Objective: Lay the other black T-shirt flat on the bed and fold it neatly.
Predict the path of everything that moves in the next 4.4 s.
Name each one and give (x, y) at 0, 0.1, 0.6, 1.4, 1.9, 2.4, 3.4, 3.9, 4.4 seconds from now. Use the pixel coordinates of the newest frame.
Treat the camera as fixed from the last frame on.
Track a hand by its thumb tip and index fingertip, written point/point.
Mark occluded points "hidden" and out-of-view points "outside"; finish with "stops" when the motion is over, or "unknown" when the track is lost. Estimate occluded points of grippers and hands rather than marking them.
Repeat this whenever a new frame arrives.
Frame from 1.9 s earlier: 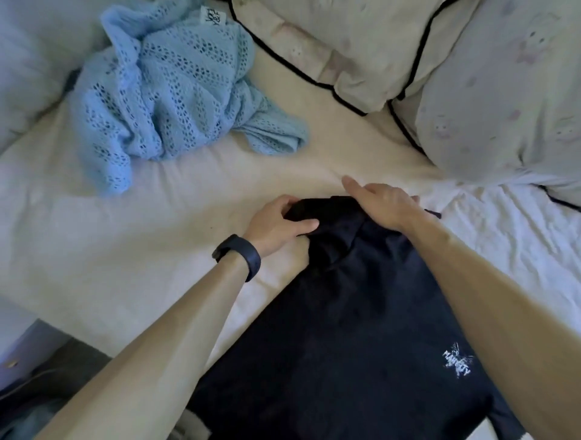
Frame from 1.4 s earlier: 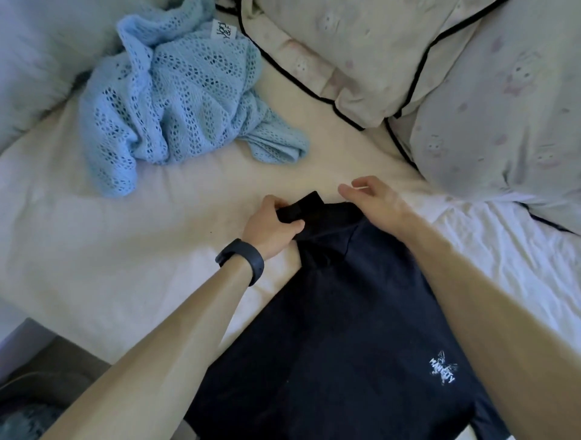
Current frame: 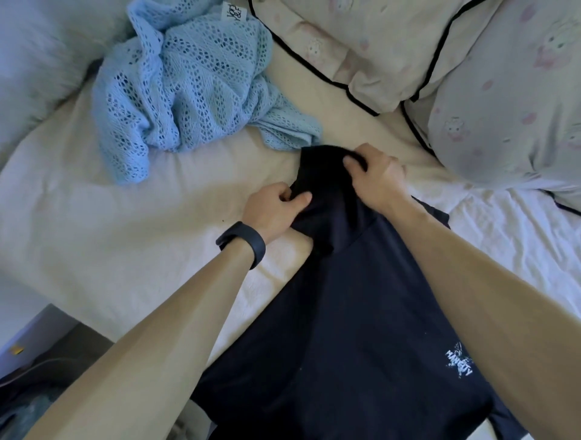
black T-shirt with butterfly print: (350, 349) (351, 348) (347, 348) (383, 386) (388, 374) (375, 364) (401, 369) (405, 399) (463, 433)
left hand: (308, 193)/(287, 207) (301, 182)/(276, 201) (302, 213)/(276, 216) (357, 346)/(393, 332) (323, 265)/(330, 246) (353, 252)/(336, 247) (367, 284)/(386, 255) (475, 386)/(490, 361) (537, 398)/(539, 383)
right hand: (348, 157)/(350, 164) (364, 148)/(358, 156) (355, 138)/(355, 148) (461, 327)/(433, 297) (395, 200)/(398, 213) (389, 195)/(397, 190) (358, 324)/(381, 301) (525, 436)/outside (514, 435)/outside

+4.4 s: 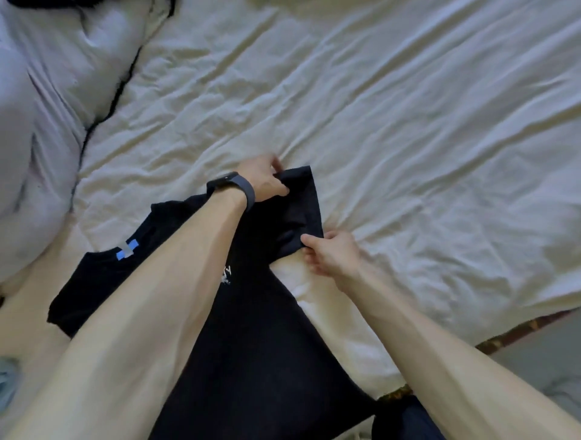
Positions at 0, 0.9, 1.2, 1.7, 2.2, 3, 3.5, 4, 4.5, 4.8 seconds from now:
black T-shirt with butterfly print: (241, 327) (190, 368) (189, 363) (200, 345) (200, 352) (191, 351) (193, 345) (185, 360) (194, 364) (210, 358)
left hand: (285, 188)/(280, 172) (188, 221)/(168, 218) (179, 190)/(182, 205) (210, 191)/(211, 197) (197, 220)/(195, 216) (148, 271)/(146, 262) (68, 281)/(66, 279) (144, 341)/(121, 317) outside/(125, 426) outside
right hand: (302, 237)/(309, 244) (223, 284)/(235, 292) (250, 267)/(260, 273) (251, 266)/(262, 268) (249, 287)/(251, 292) (201, 224)/(205, 196) (180, 188)/(188, 190) (188, 297)/(191, 260) (279, 378)/(305, 342) (327, 420)/(341, 400)

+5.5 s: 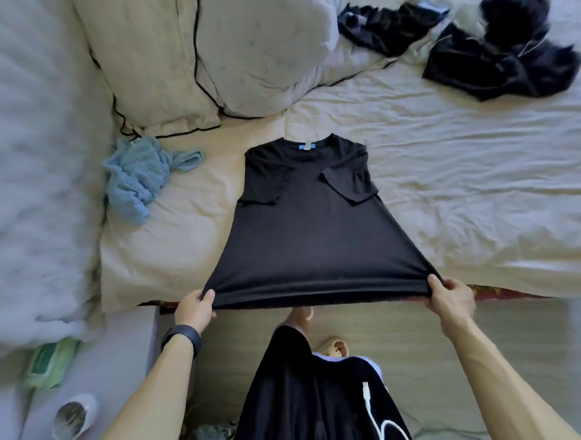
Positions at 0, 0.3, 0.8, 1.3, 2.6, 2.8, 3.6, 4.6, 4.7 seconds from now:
black T-shirt with butterfly print: (313, 227) (312, 255) (313, 225) (311, 202) (312, 195) (312, 197) (320, 226) (315, 219) (318, 221)
left hand: (210, 290)/(214, 297) (211, 333)/(210, 331) (220, 268)/(223, 252) (237, 174)/(237, 179) (247, 185)/(240, 193) (245, 224)/(241, 238) (243, 272)/(241, 277) (296, 208)/(288, 193) (292, 204)/(282, 190)
right hand: (431, 277)/(429, 285) (432, 323)/(431, 327) (422, 267)/(419, 251) (387, 174)/(387, 179) (370, 182)/(379, 192) (376, 216)/(381, 230) (405, 262)/(409, 266) (324, 211)/(331, 195) (333, 206)/(340, 191)

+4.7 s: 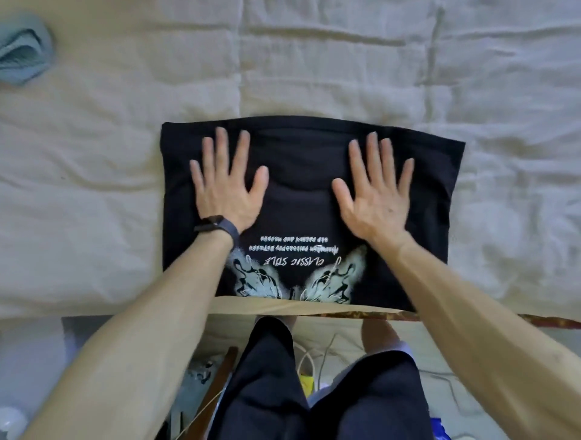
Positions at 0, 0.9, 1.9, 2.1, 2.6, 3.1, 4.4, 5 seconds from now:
black T-shirt with butterfly print: (307, 210) (327, 220) (306, 223) (304, 220) (242, 228) (209, 228) (240, 217) (241, 223)
left hand: (260, 172)/(241, 139) (407, 309)/(428, 261) (430, 317)/(443, 301) (423, 306)/(427, 286) (246, 296)/(242, 298) (174, 293)/(174, 292) (192, 265)/(183, 268) (189, 303)/(165, 289)
right hand: (339, 183)/(357, 147) (493, 251)/(499, 214) (432, 202)/(429, 198) (429, 188)/(432, 186) (301, 162)/(310, 154) (184, 169)/(187, 166) (289, 275)/(289, 281) (292, 299)/(303, 295)

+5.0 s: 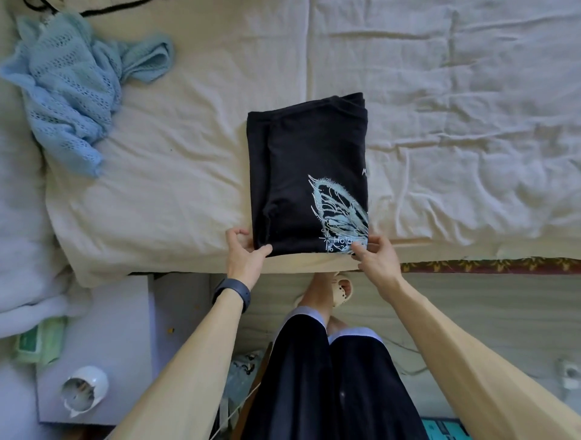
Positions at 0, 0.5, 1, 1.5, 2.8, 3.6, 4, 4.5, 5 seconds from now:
black T-shirt with butterfly print: (310, 177) (309, 179) (313, 210) (316, 238) (312, 204) (503, 34) hidden hidden hidden
left hand: (268, 246)/(250, 233) (260, 238)/(265, 249) (257, 276)/(247, 279) (269, 306)/(270, 276) (271, 189)/(260, 196) outside unknown
right hand: (353, 242)/(362, 240) (360, 241)/(360, 248) (377, 274)/(388, 273) (378, 293)/(377, 276) (361, 175)/(371, 183) outside unknown

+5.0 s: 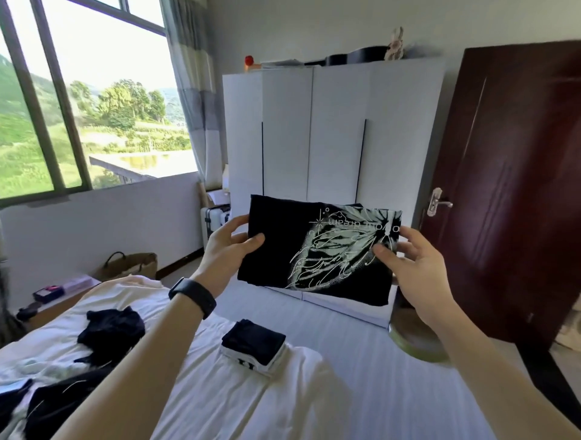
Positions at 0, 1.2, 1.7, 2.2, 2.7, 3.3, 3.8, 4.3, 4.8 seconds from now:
black T-shirt with butterfly print: (322, 249) (331, 291) (308, 275) (291, 283) (264, 310) (251, 337) (250, 333) (253, 347) (251, 348)
left hand: (262, 238)/(259, 219) (315, 297)/(310, 294) (300, 281)/(292, 282) (297, 294)/(291, 299) (280, 323)/(277, 332) (268, 341)/(268, 349) (255, 327)/(248, 339) (256, 346)/(247, 356) (254, 341)/(245, 352)
right hand: (374, 243)/(393, 227) (345, 272)/(344, 269) (312, 258)/(310, 257) (283, 265)/(279, 265) (248, 295)/(244, 297) (230, 330)/(225, 332) (243, 329)/(233, 336) (244, 344)/(233, 353) (244, 339)/(232, 348)

